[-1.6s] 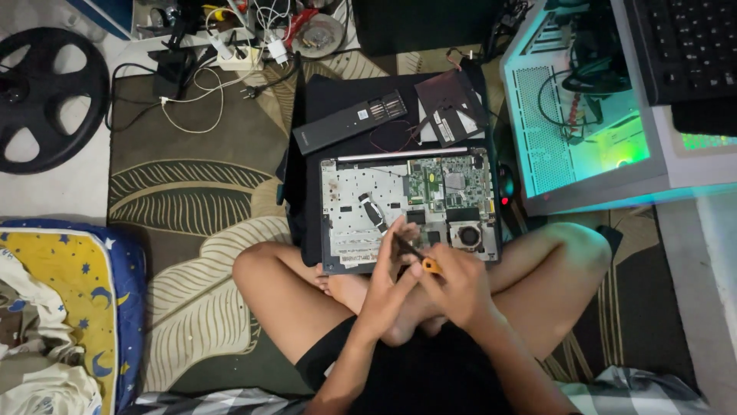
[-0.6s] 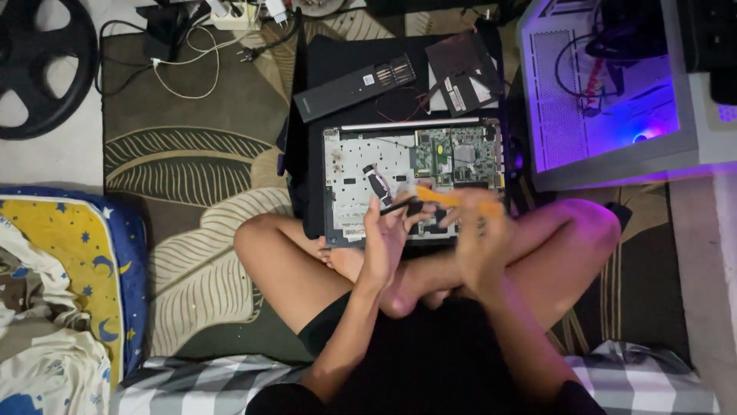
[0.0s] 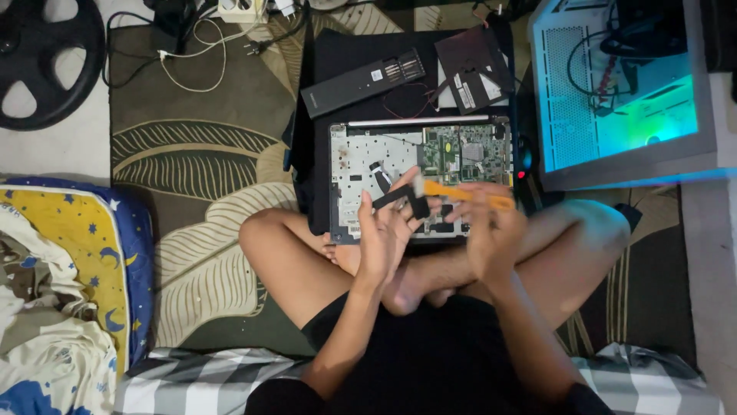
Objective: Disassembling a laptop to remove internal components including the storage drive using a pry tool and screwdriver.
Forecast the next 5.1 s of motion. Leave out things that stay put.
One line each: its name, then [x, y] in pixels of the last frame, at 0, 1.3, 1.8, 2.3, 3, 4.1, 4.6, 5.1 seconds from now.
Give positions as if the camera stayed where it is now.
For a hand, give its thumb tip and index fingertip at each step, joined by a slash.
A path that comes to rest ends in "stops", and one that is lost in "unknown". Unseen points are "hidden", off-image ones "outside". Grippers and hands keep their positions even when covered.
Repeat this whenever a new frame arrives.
orange-handled brush: [461, 194] [465, 200] [459, 193] [438, 222] [454, 206] [445, 215] [516, 77] [423, 159]
black L-shaped plastic sheet: [403, 197] [392, 192] [408, 197] [406, 194] [394, 204] [408, 209] [487, 94] [463, 82]
left hand: [358, 193]/[415, 168] [340, 194]/[394, 174] [371, 196]/[409, 175] [365, 200]/[402, 172] [383, 188]/[398, 179] [411, 199]/[419, 194] [388, 188]/[382, 164] [392, 184]/[383, 162]
right hand: [477, 188]/[458, 187] [481, 196]/[462, 195] [472, 195]/[455, 193] [461, 208]/[436, 214] [472, 195]/[452, 199] [425, 212]/[424, 208] [500, 73]/[498, 86] [426, 162]/[416, 160]

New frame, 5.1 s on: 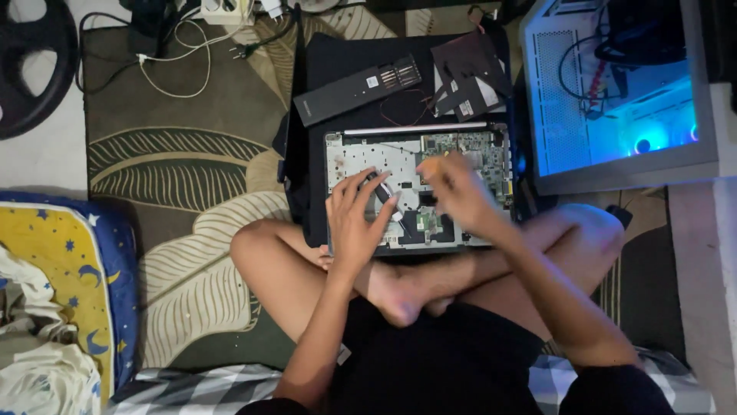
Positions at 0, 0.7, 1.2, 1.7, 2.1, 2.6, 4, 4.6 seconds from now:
orange-handled brush: [428, 168] [424, 205] stops
black and silver screwdriver: [383, 195] [383, 195] [383, 195] [384, 196] [379, 199] [408, 220] [542, 220] [542, 218]
left hand: [400, 197]/[389, 175] [398, 195]/[391, 181] [397, 196]/[390, 182] [403, 203]/[389, 186] [395, 201]/[386, 194] [424, 222]/[414, 214] [474, 184]/[472, 176] [467, 170]/[473, 170]
right hand: [432, 173]/[421, 170] [445, 173]/[451, 169] [468, 164]/[471, 160] [431, 174]/[422, 171] [426, 224]/[421, 220] [435, 245]/[438, 226] [532, 221]/[541, 216] [530, 219]/[539, 213]

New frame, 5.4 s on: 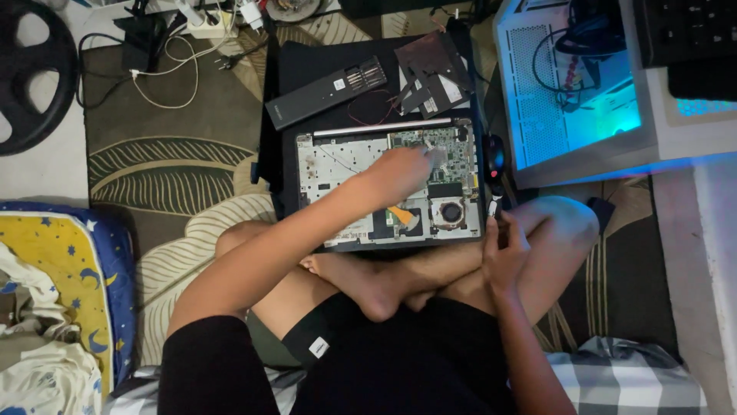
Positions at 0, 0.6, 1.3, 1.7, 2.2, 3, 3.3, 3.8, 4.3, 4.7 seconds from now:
black and silver screwdriver: [496, 217] [511, 216] [508, 170] [488, 216] [470, 220] [450, 234] [451, 230] [456, 227] [458, 222] [453, 226]
left hand: [419, 170]/[424, 163] [263, 221]/[262, 212] [319, 211]/[318, 208] [422, 223]/[422, 199] [424, 220]/[425, 203] [426, 221]/[425, 204] [425, 216]/[423, 201] stops
right hand: [487, 220]/[495, 214] [505, 221]/[521, 221] [484, 180]/[556, 161] [459, 228]/[520, 204] [444, 228]/[483, 212] [434, 251]/[462, 227] [437, 235]/[453, 224] [437, 233]/[454, 222] [440, 233]/[467, 213] [442, 236]/[471, 218]

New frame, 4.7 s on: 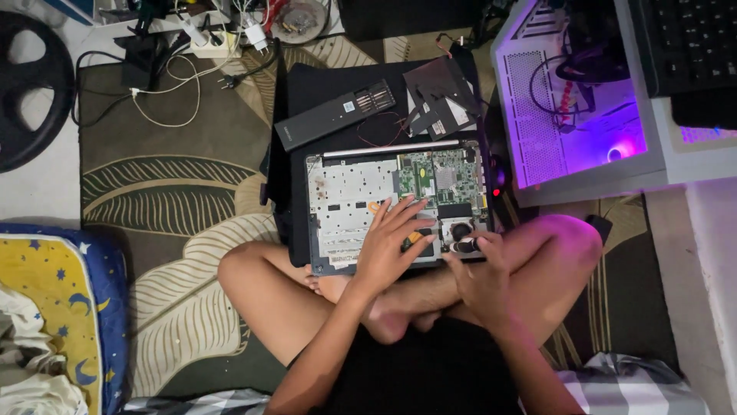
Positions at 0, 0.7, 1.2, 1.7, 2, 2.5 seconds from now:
black and silver screwdriver: [464, 247] [467, 247] [492, 238] [503, 223] [492, 222] [484, 210]
left hand: [436, 236]/[435, 224] [435, 239]/[434, 225] [426, 233]/[432, 224] [434, 245]/[433, 237] [425, 242]/[425, 237] [407, 226]/[412, 226]
right hand: [451, 256]/[483, 239] [450, 257]/[486, 236] [471, 240]/[530, 224] [482, 232]/[548, 210] [463, 230]/[543, 208] [457, 220]/[526, 198]

